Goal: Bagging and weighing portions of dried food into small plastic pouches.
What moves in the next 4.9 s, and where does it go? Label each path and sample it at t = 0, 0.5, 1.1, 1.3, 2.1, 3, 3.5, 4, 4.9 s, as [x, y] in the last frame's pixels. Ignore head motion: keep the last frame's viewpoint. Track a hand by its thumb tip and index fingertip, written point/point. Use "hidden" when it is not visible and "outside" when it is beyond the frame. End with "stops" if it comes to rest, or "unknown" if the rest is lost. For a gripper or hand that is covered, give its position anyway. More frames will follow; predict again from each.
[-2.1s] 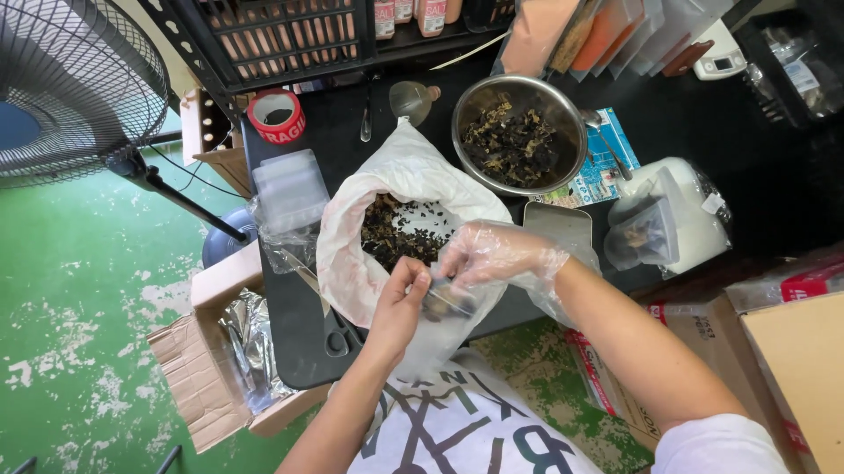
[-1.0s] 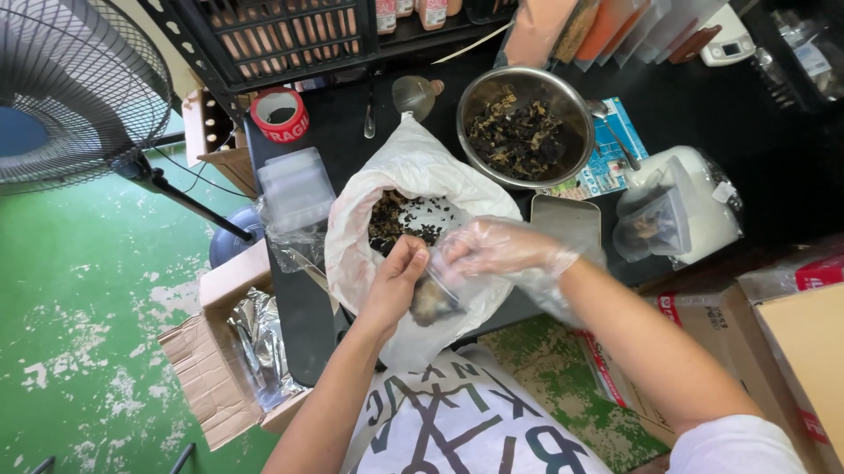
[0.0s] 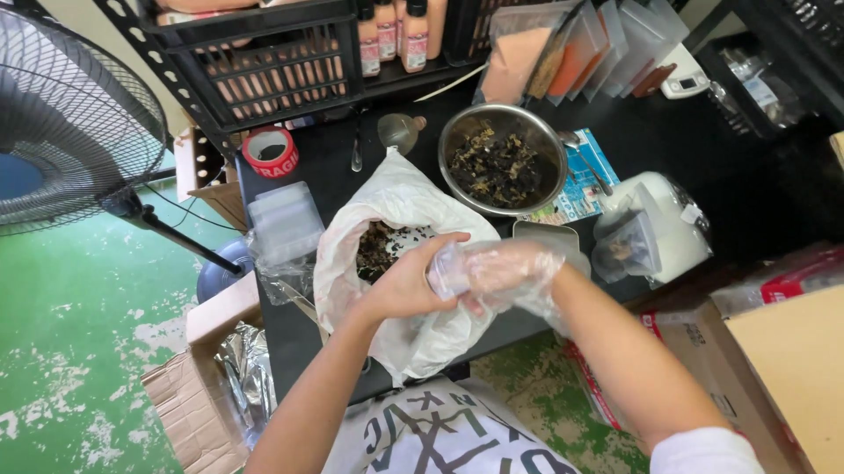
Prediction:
clear plastic zip pouch: [452, 274] [454, 360] [443, 292] [449, 268] [485, 237] [483, 307] [464, 294] [461, 278] [466, 286]
left hand: [460, 304]/[468, 234] [457, 322]/[486, 299] [433, 259]/[438, 222] [433, 233]/[435, 213] [494, 214]/[468, 187] [477, 260]/[527, 254] [461, 260]/[472, 224] [453, 248]/[456, 221] [459, 257]/[462, 230]
right hand: [471, 280]/[462, 282] [461, 337]/[461, 329] [496, 163]/[488, 161] [486, 204]/[467, 174] [514, 152]/[507, 143] [521, 264]/[516, 272] [499, 179]/[483, 183] [496, 194]/[477, 174] [477, 187]/[453, 177]

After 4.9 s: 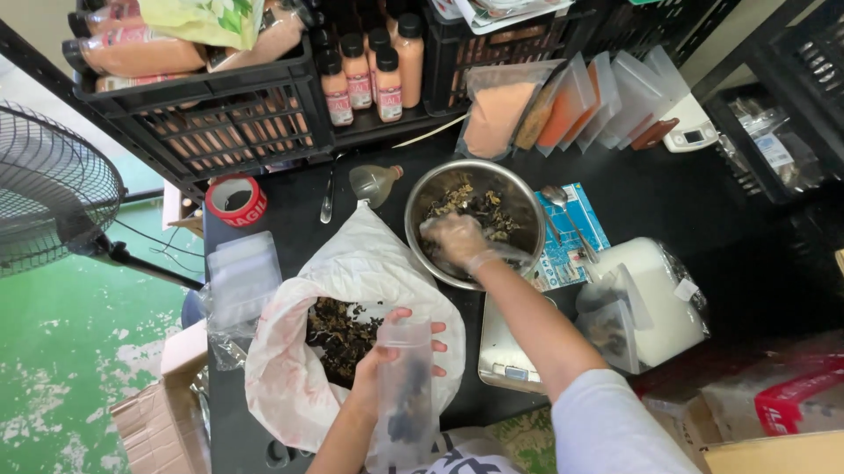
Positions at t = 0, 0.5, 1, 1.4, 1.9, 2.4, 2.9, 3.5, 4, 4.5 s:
clear plastic zip pouch: [404, 388] [427, 386] [423, 409] [414, 409] [419, 415] [405, 386] [405, 375] [417, 398] [418, 412] [402, 389]
left hand: [398, 355]/[409, 317] [422, 342]/[441, 310] [406, 345]/[469, 329] [401, 340]/[460, 323] [412, 351]/[466, 337] [396, 344]/[424, 310] [393, 336]/[418, 307] [388, 340]/[459, 335] [406, 355]/[465, 352] [383, 346]/[416, 324]
right hand: [448, 247]/[423, 234] [483, 258]/[458, 245] [450, 352]/[411, 352] [430, 367]/[421, 364] [466, 350]/[439, 361] [439, 246]/[436, 242] [424, 250]/[423, 236] [413, 336]/[417, 338] [420, 340]/[410, 344] [431, 218]/[424, 209]

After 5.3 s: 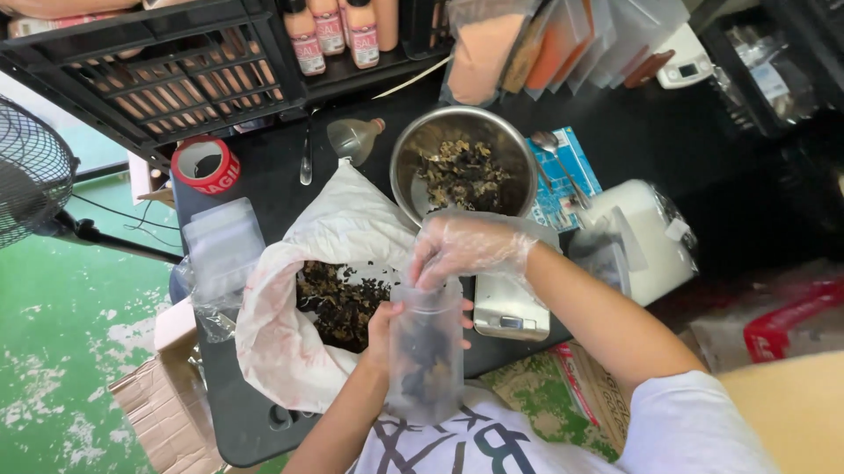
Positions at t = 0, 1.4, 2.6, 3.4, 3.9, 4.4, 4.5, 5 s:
clear plastic zip pouch: [426, 353] [565, 280] [702, 318] [564, 311] [626, 346] [584, 319] [578, 319] [495, 315]
left hand: [400, 303]/[460, 289] [476, 338]/[491, 315] [478, 362]/[469, 341] [464, 358]/[437, 330] [481, 368]/[457, 351] [489, 374]/[464, 358] [488, 375]/[464, 360] [430, 397]/[413, 407]
right hand: [422, 292]/[406, 280] [569, 281]/[579, 291] [707, 306]/[718, 320] [555, 297]/[560, 302] [587, 300]/[589, 304] [564, 287]/[568, 292] [555, 278]/[552, 280] [351, 300]/[329, 288]

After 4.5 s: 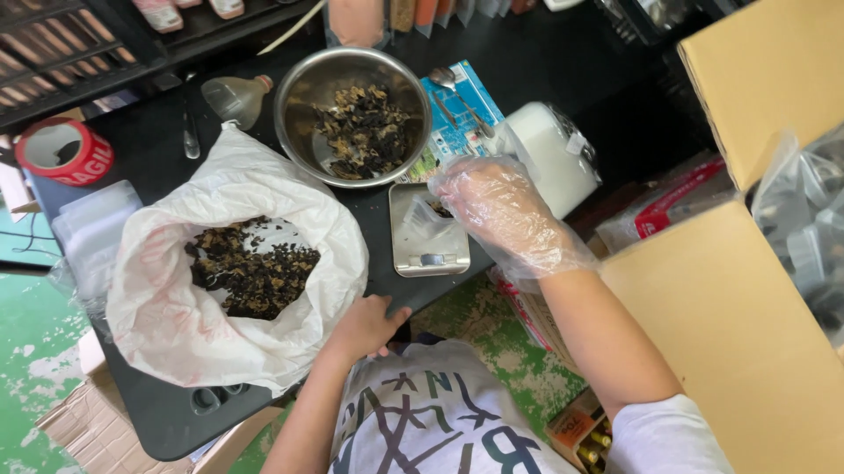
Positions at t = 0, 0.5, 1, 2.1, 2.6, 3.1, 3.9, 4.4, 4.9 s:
clear plastic zip pouch: [427, 215] [319, 233] stops
left hand: [407, 313]/[388, 306] [346, 344]/[334, 359] [316, 355]/[288, 373] [321, 364]/[320, 362] [330, 360]/[327, 367] [332, 362]/[330, 350] [319, 370]/[319, 356] [338, 365]/[303, 384] [343, 366]/[334, 368]
right hand: [438, 197]/[440, 201] [258, 268]/[233, 260] [259, 272]/[232, 236] [275, 250]/[274, 233] [439, 209]/[434, 193] [282, 276]/[270, 271] [252, 275]/[254, 256] [303, 238]/[306, 223] [435, 211]/[434, 190]

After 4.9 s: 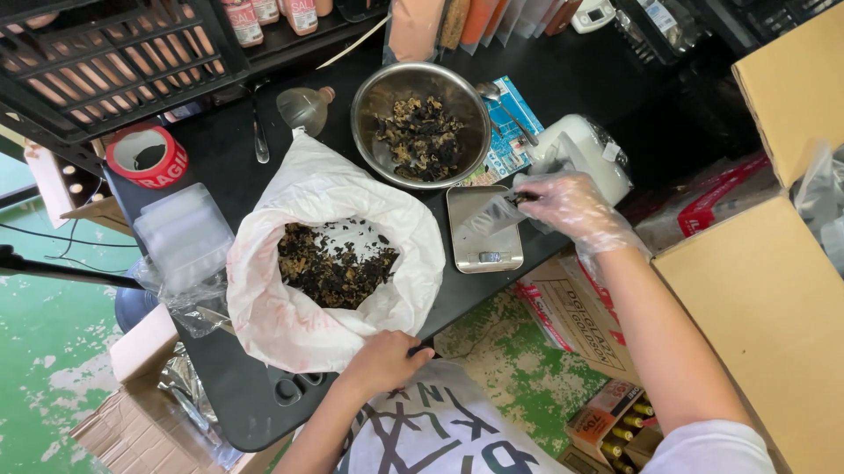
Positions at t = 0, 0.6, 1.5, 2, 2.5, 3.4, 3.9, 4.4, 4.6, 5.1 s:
clear plastic zip pouch: [491, 217] [491, 217] [491, 217] [491, 217] [519, 206] [535, 208] [530, 212] [523, 223] stops
left hand: [433, 351]/[417, 355] [428, 345]/[422, 341] [354, 307]/[361, 296] [327, 275]/[335, 263] [483, 221]/[491, 206] [484, 212]/[497, 188] [481, 213]/[493, 192] [441, 218]/[451, 203] [348, 243]/[357, 239] [310, 282]/[322, 274]
right hand: [520, 206]/[516, 187] [524, 197]/[528, 206] [356, 273]/[348, 269] [357, 255]/[352, 241] [511, 181]/[502, 168] [536, 192]/[511, 179] [528, 188]/[516, 174] [480, 228]/[470, 220] [383, 280]/[370, 277] [370, 276]/[361, 277]

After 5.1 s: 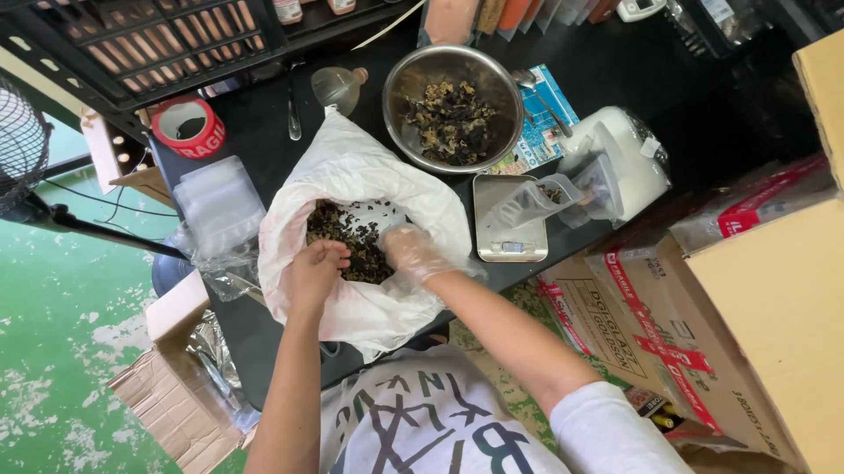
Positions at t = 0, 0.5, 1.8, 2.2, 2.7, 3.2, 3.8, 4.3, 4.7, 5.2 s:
clear plastic zip pouch: [530, 204] [530, 204] [530, 204] [530, 204] [530, 196] [534, 201] [508, 369] [502, 394] [497, 380] [493, 360]
left hand: [333, 254]/[346, 248] [363, 240]/[374, 237] [363, 241]/[374, 235] [349, 243]/[359, 233] [358, 237]/[368, 229] [438, 234]/[436, 214] [519, 363]/[503, 355] [524, 371]/[497, 368] [518, 357]/[509, 357] [511, 343]/[506, 335]
right hand: [393, 253]/[383, 254] [459, 210]/[452, 191] [466, 223]/[457, 211] [372, 267]/[370, 265] [537, 202]/[545, 191] [555, 198]/[557, 205] [513, 340]/[509, 338] [507, 341]/[512, 351] [483, 305]/[469, 275] [472, 311]/[485, 321]

